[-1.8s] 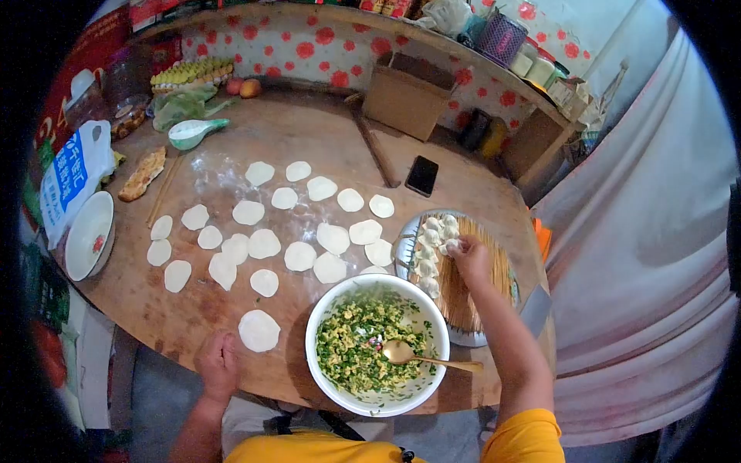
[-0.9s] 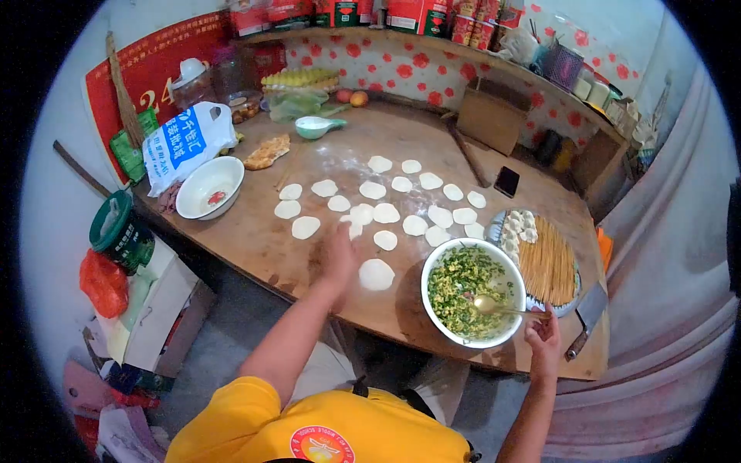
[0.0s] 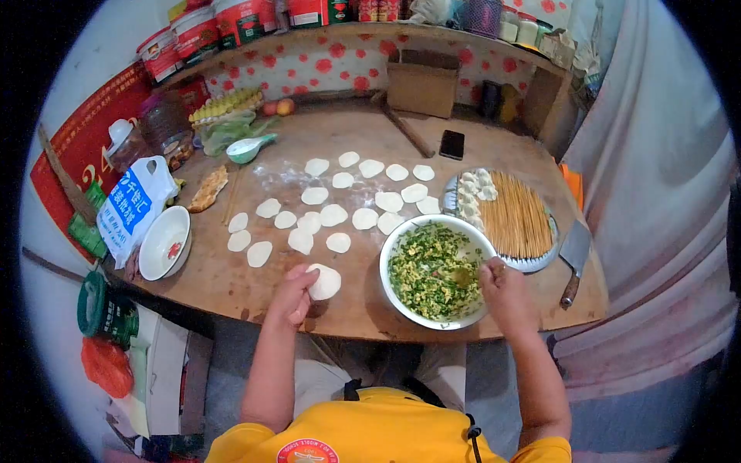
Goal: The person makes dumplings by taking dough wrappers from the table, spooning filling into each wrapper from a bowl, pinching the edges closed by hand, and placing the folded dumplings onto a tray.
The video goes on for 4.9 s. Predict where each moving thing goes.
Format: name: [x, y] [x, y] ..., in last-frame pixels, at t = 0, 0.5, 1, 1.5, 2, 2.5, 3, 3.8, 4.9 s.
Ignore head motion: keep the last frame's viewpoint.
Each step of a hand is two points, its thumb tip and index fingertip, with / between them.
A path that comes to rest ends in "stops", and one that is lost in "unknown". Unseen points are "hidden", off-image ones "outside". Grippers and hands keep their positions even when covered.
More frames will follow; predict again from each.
long-handled golden spoon: [480, 273] [462, 272] [479, 262] [453, 290] [446, 281] [481, 284] [494, 282] stops
large round dough wrapper: [323, 282] [359, 290] [418, 273] [444, 257] [424, 258] [412, 269] [417, 284] [416, 277] [421, 282]
left hand: [316, 271]/[321, 266] [351, 285]/[363, 273] [414, 278]/[419, 259] [443, 267]/[446, 244] [426, 268]/[424, 243] [411, 276]/[413, 253] [424, 292]/[434, 269] [395, 259]/[415, 250] [411, 276]/[422, 267]
right hand: [485, 270]/[486, 272] [466, 259]/[461, 265] [503, 255]/[496, 260] [454, 303]/[455, 293] [453, 297]/[452, 286] [524, 264]/[522, 269] [434, 297]/[426, 279] [437, 265]/[431, 252] [442, 288]/[440, 265]

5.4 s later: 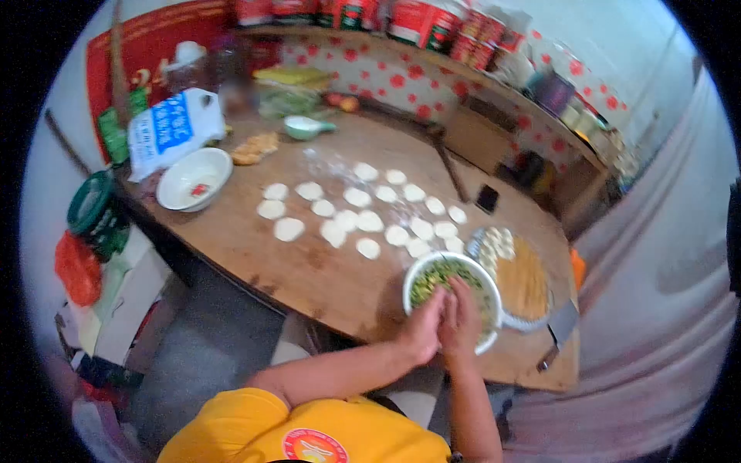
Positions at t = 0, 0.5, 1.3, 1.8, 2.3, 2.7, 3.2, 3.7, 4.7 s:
large round dough wrapper: hidden hidden [453, 304] [459, 321] [477, 339] [472, 348] [467, 352] [454, 357] [473, 359]
left hand: [438, 288]/[456, 288] [439, 282]/[458, 285] [439, 271]/[462, 280] [460, 302]/[473, 306] [464, 355]/[474, 322] [463, 354]/[472, 328] [464, 359]/[473, 338] [459, 362]/[464, 304] [464, 361]/[465, 341]
right hand: [450, 299]/[453, 283] [453, 298]/[452, 283] [462, 326]/[476, 296] [469, 332]/[468, 321] [479, 359]/[497, 319] [471, 374]/[481, 337] [477, 359]/[474, 346] [470, 360]/[475, 350] [486, 367]/[498, 358]

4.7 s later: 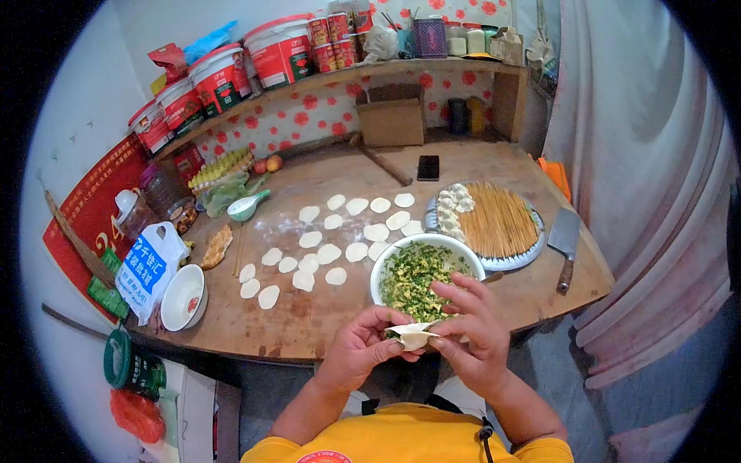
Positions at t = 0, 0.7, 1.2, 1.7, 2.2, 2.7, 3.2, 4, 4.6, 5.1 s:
large round dough wrapper: [413, 336] [410, 340] [409, 348] [409, 347] [406, 354] [400, 364] [375, 345] [379, 347] [403, 334] [408, 346]
left hand: [400, 343]/[404, 321] [396, 346]/[403, 324] [398, 352]/[407, 328] [406, 357]/[401, 333] [404, 365]/[406, 353] [402, 363]/[403, 355] [369, 337]/[370, 333] [389, 348]/[380, 339] [390, 321]/[393, 310] [400, 330]/[399, 332]
right hand: [433, 338]/[436, 325] [433, 345]/[435, 332] [423, 351]/[422, 334] [426, 360]/[427, 337] [421, 366]/[424, 347] [416, 364]/[418, 355] [407, 350]/[407, 340] [397, 348]/[397, 338] [415, 326]/[413, 313] [414, 334]/[416, 329]

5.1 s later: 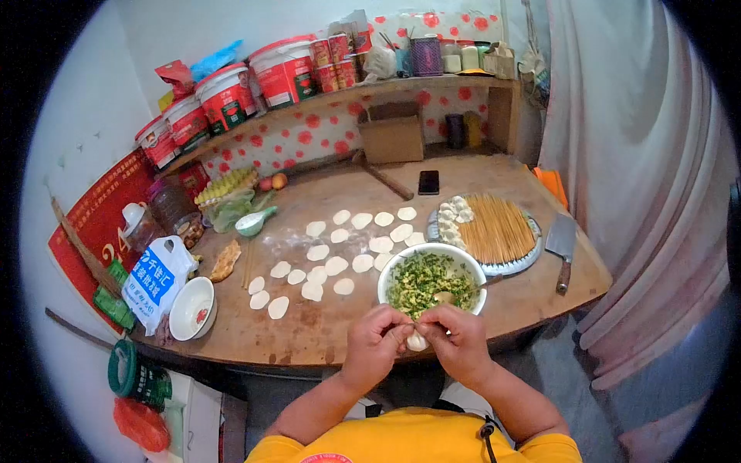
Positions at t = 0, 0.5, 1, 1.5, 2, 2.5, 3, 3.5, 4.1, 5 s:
large round dough wrapper: [417, 338] [419, 293] [419, 302] [423, 301] [490, 249] [468, 226] stops
left hand: [409, 326]/[408, 328] [418, 305]/[416, 283] [416, 313]/[422, 299] [417, 311]/[414, 286] [378, 314]/[380, 302] [354, 335]/[352, 331] [355, 336]/[350, 336] [354, 336]/[350, 335] [354, 336]/[351, 336] [330, 267]/[329, 259]
right hand: [422, 328]/[424, 323] [433, 287]/[430, 282] [436, 300]/[436, 299] [454, 288]/[440, 284] [491, 247]/[488, 239] [467, 223]/[469, 220] [492, 216]/[489, 215] [537, 217]/[476, 211] outside/[276, 437] [496, 280]/[500, 268]

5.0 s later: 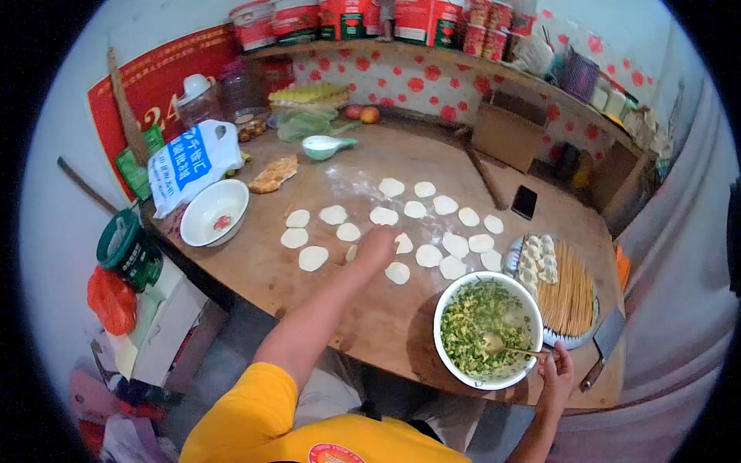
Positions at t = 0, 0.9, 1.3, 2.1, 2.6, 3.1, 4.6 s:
long-handled golden spoon: [520, 351] [503, 326] [518, 323] [621, 304] [546, 294] [491, 338] [491, 285]
round dough wrapper: [399, 243] [413, 260] [413, 291] [449, 306] [413, 311] stops
left hand: [393, 243]/[396, 234] [408, 246]/[414, 245] [414, 286]/[420, 275] [450, 301]/[457, 297] [407, 309]/[422, 301] stops
right hand: [551, 356]/[559, 344] [513, 322]/[511, 326] [530, 312]/[526, 319] [626, 296]/[619, 319] [558, 291]/[551, 296] [494, 346]/[487, 340] [494, 288]/[494, 283]

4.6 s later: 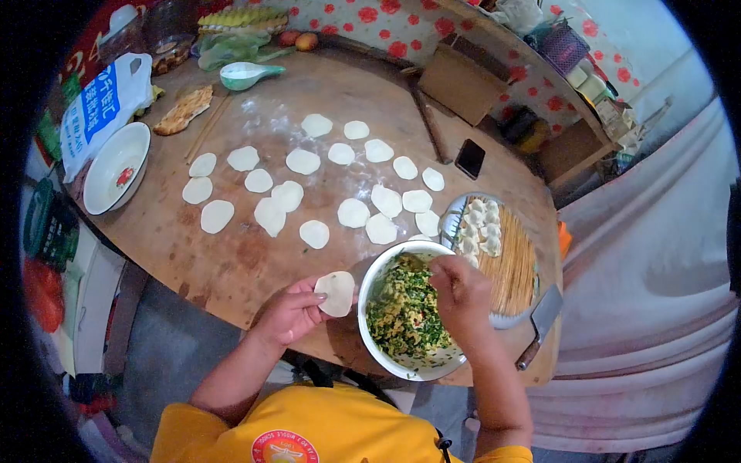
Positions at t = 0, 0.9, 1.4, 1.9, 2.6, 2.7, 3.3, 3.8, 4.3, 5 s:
long-handled golden spoon: [433, 270] [430, 274] [448, 345] [408, 358] [455, 338] [457, 339] [474, 280] [479, 313] [474, 345] [466, 341]
round dough wrapper: [335, 293] [335, 293] [335, 294] [335, 293] [335, 293] [336, 293] [334, 293] [336, 294] [333, 294] [373, 315]
left hand: [324, 297]/[343, 279] [324, 295]/[343, 279] [326, 296]/[345, 279] [326, 297]/[345, 277] [326, 299]/[345, 279] [326, 298]/[345, 278] [325, 298]/[344, 279] [326, 299]/[346, 279] [322, 299]/[343, 280] [366, 311]/[384, 296]
right hand: [436, 273]/[436, 267] [435, 275]/[438, 270] [452, 367]/[447, 360] [415, 368]/[410, 367] [469, 344]/[463, 339] [475, 345]/[469, 341] [486, 283]/[482, 279] [486, 325]/[486, 318] [481, 343]/[480, 343] [489, 339]/[479, 340]

